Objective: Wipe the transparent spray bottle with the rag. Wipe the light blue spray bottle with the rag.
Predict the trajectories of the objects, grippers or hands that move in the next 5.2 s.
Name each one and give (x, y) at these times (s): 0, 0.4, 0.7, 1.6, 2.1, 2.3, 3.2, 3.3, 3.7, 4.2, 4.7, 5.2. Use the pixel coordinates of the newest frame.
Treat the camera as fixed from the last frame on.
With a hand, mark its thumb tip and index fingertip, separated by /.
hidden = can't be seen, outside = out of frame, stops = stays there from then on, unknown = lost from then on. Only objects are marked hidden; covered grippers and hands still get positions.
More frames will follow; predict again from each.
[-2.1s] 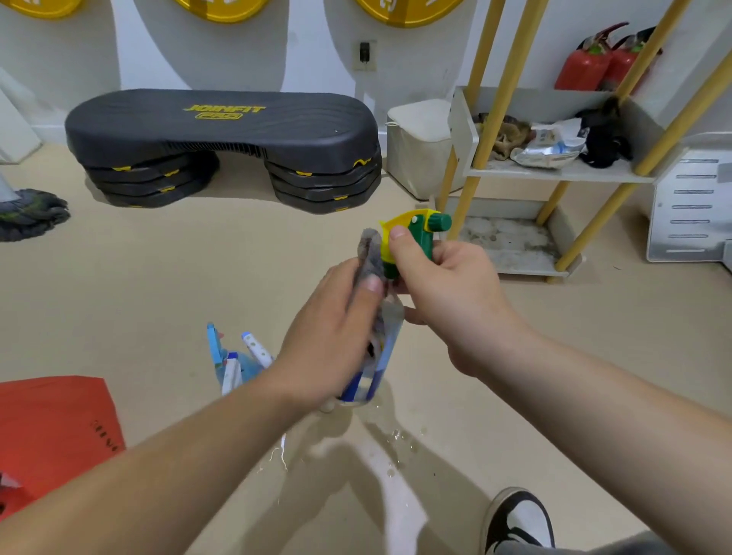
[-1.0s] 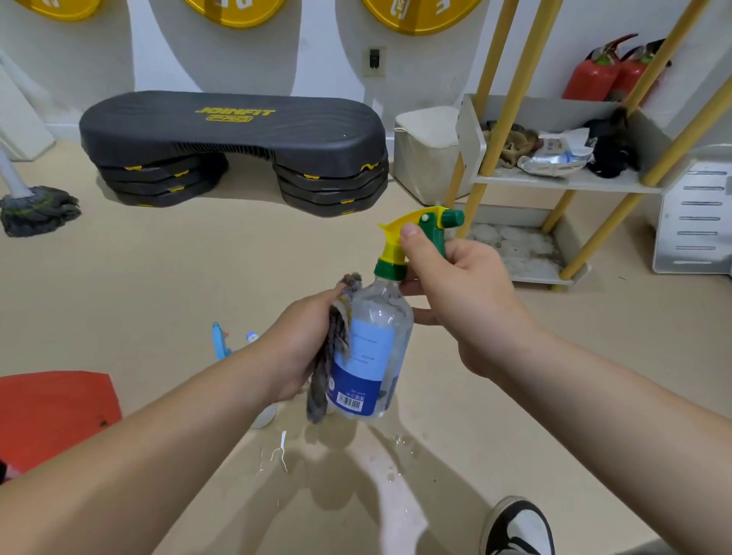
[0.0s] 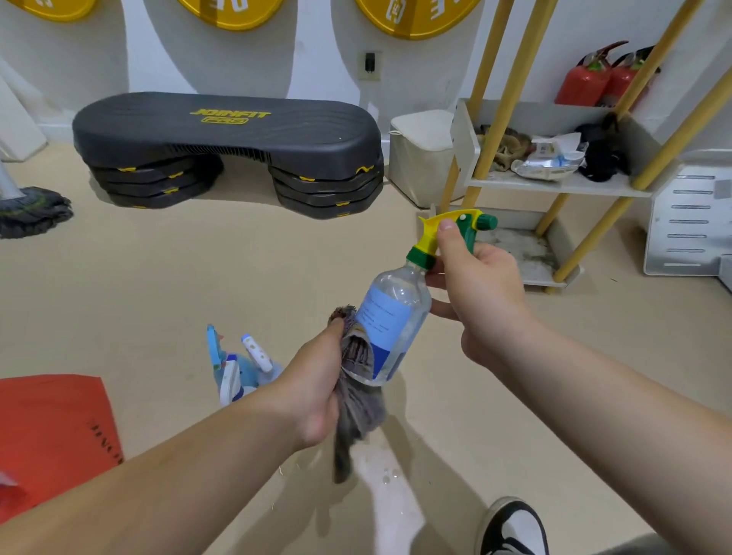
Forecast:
transparent spray bottle with yellow-green trigger: (397, 309) (404, 293) (372, 343) (375, 350) (382, 336) (380, 346) (383, 365) (383, 366) (403, 357) (445, 315) (481, 312) (495, 344)
gray striped rag: (356, 389) (349, 286) (358, 300) (344, 324) (362, 339) (364, 346) (346, 344) (346, 351) (379, 372) (407, 386) (417, 333) (434, 357)
left hand: (352, 315)/(382, 335) (377, 299)/(383, 309) (373, 310)/(375, 295) (352, 272)/(379, 288) (360, 279)/(385, 300) (357, 287)/(378, 313) (368, 311)/(394, 332) (369, 315)/(405, 335) (379, 316)/(397, 331) (397, 333)/(412, 342) (417, 299)/(427, 308) (443, 337)/(444, 339)
right hand: (439, 218)/(422, 259) (405, 234)/(392, 278) (358, 249)/(386, 307) (373, 256)/(395, 294) (374, 254)/(402, 278) (368, 262)/(396, 287) (375, 263)/(388, 284) (373, 272)/(387, 290) (406, 288)/(421, 309) (492, 255)/(495, 276) (494, 262)/(504, 277) (517, 319)/(522, 329)

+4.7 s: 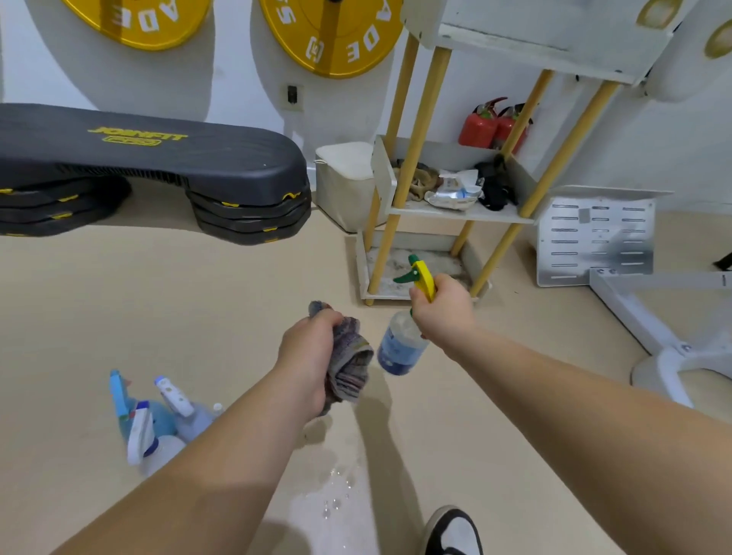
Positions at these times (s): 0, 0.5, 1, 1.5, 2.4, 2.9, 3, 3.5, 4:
transparent spray bottle with yellow-green trigger: (406, 331) (421, 359) (444, 374) (452, 364) stops
gray striped rag: (345, 357) (365, 378) (389, 387) (311, 395) (186, 404) (155, 445) (134, 492) (131, 520) (133, 501)
light blue spray bottle: (190, 414) (190, 414) (190, 414) (190, 414) (190, 414) (190, 414) (190, 414) (181, 420) (176, 403)
left hand: (345, 323)/(354, 331) (372, 357)/(373, 359) (402, 375)/(394, 376) (328, 358)/(335, 362) (134, 421)/(165, 403) (173, 414)/(163, 423) (164, 426)/(156, 435) (141, 457)/(146, 467) (132, 445)/(138, 450)
right hand: (413, 284)/(422, 297) (439, 334)/(443, 343) (451, 365)/(459, 366) (303, 350)/(297, 372) (199, 359)/(197, 362) (212, 359)/(222, 363) (219, 360)/(224, 366) (170, 417)/(201, 408) (171, 381)/(196, 382)

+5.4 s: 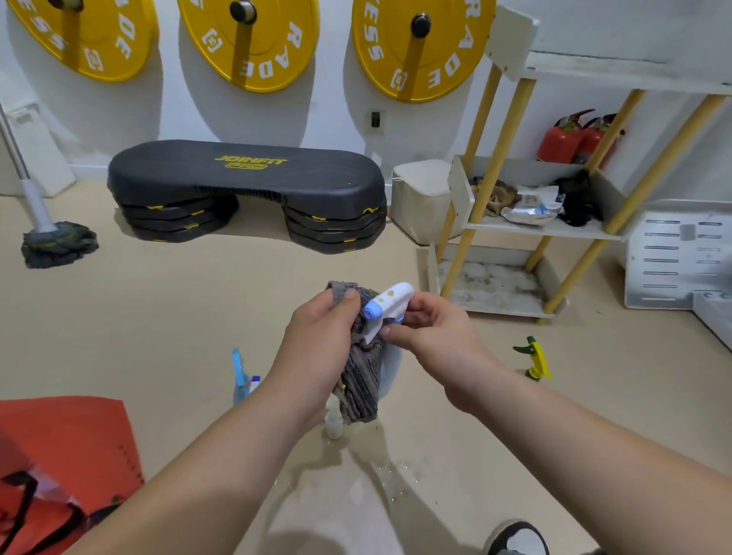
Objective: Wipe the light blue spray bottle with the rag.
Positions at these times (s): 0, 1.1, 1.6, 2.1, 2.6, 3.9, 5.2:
gray striped rag: (359, 357) (342, 328) (365, 291) (373, 305) (346, 276) (349, 316) (355, 312)
light blue spray bottle: (387, 349) (371, 343) (406, 359) (404, 378) (394, 378) (371, 356) (371, 310)
left hand: (353, 294)/(377, 310) (362, 293)/(367, 284) (366, 306)/(368, 304) (348, 314)/(360, 320) (340, 312)/(346, 325) (330, 287)/(348, 283) (372, 311)/(341, 284)
right hand: (384, 333)/(385, 315) (361, 327)/(358, 324) (375, 326)/(384, 334) (358, 341)/(374, 346) (359, 335)/(371, 340) (351, 298)/(368, 316) (366, 269)/(374, 306)

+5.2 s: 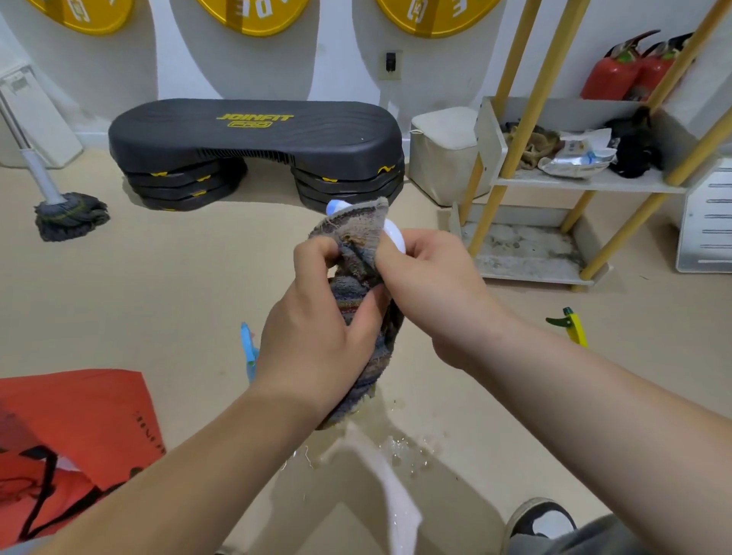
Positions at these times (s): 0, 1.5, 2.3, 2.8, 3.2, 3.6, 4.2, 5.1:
gray striped rag: (360, 292) (397, 327) (377, 331) (336, 370) (377, 337) (387, 336) (348, 337) (347, 325)
light blue spray bottle: (377, 292) (391, 293) (395, 299) (381, 312) (381, 313) (384, 310) (356, 357) (386, 324)
left hand: (381, 291)/(342, 258) (385, 296)/(368, 299) (368, 281)/(365, 284) (354, 298)/(367, 320) (362, 284)/(380, 284) (366, 286)/(380, 300) (365, 273)/(386, 295) (345, 251)/(373, 286)
right hand: (373, 238)/(385, 284) (411, 236)/(390, 266) (435, 234)/(414, 257) (429, 231)/(403, 249) (415, 238)/(392, 256) (402, 246)/(382, 270) (379, 255)/(373, 289) (384, 254)/(402, 276)

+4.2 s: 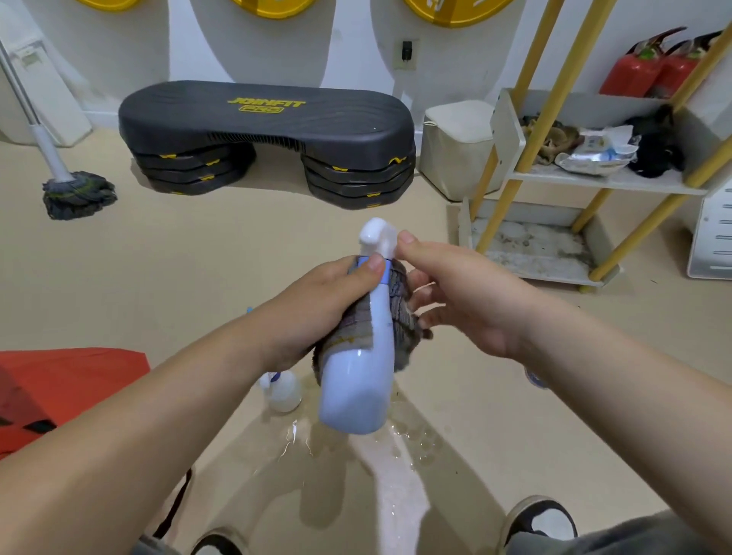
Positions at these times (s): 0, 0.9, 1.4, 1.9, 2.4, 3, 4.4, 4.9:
gray striped rag: (360, 323) (360, 310) (363, 327) (379, 324) (366, 346) (367, 346) (361, 338) (357, 324)
light blue spray bottle: (368, 343) (399, 311) (375, 310) (397, 294) (393, 289) (380, 284) (386, 275) (378, 270)
left hand: (381, 257)/(400, 281) (361, 234)/(387, 272) (372, 263)/(369, 260) (359, 261)/(374, 281) (345, 266)/(370, 299) (338, 263)/(372, 285) (336, 244)/(380, 282) (320, 274)/(343, 288)
right hand: (396, 240)/(388, 275) (401, 239)/(417, 263) (378, 236)/(366, 252) (415, 228)/(402, 232) (439, 224)/(423, 227) (421, 217)/(413, 215) (437, 210)/(425, 207) (409, 210)/(406, 236)

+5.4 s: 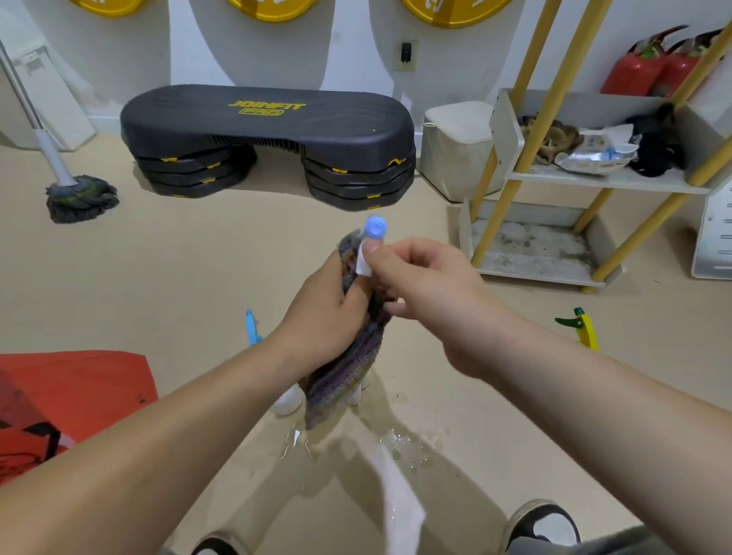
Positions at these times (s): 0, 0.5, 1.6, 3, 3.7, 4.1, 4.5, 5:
gray striped rag: (352, 343) (341, 353) (353, 353) (388, 321) (376, 326) (356, 340) (378, 317) (345, 306)
light blue spray bottle: (366, 303) (387, 342) (392, 325) (406, 350) (398, 332) (390, 326) (398, 312) (399, 306)
left hand: (370, 265)/(376, 264) (389, 271)/(412, 312) (370, 271)/(393, 309) (417, 305)/(409, 304) (389, 272)/(403, 277) (359, 255)/(387, 259) (364, 261)/(381, 286) (300, 232)/(330, 251)
right hand: (367, 243)/(376, 272) (392, 242)/(414, 265) (402, 251)/(399, 270) (385, 258)/(434, 281) (401, 248)/(394, 259) (391, 248)/(385, 261) (398, 268)/(391, 281) (401, 255)/(404, 265)

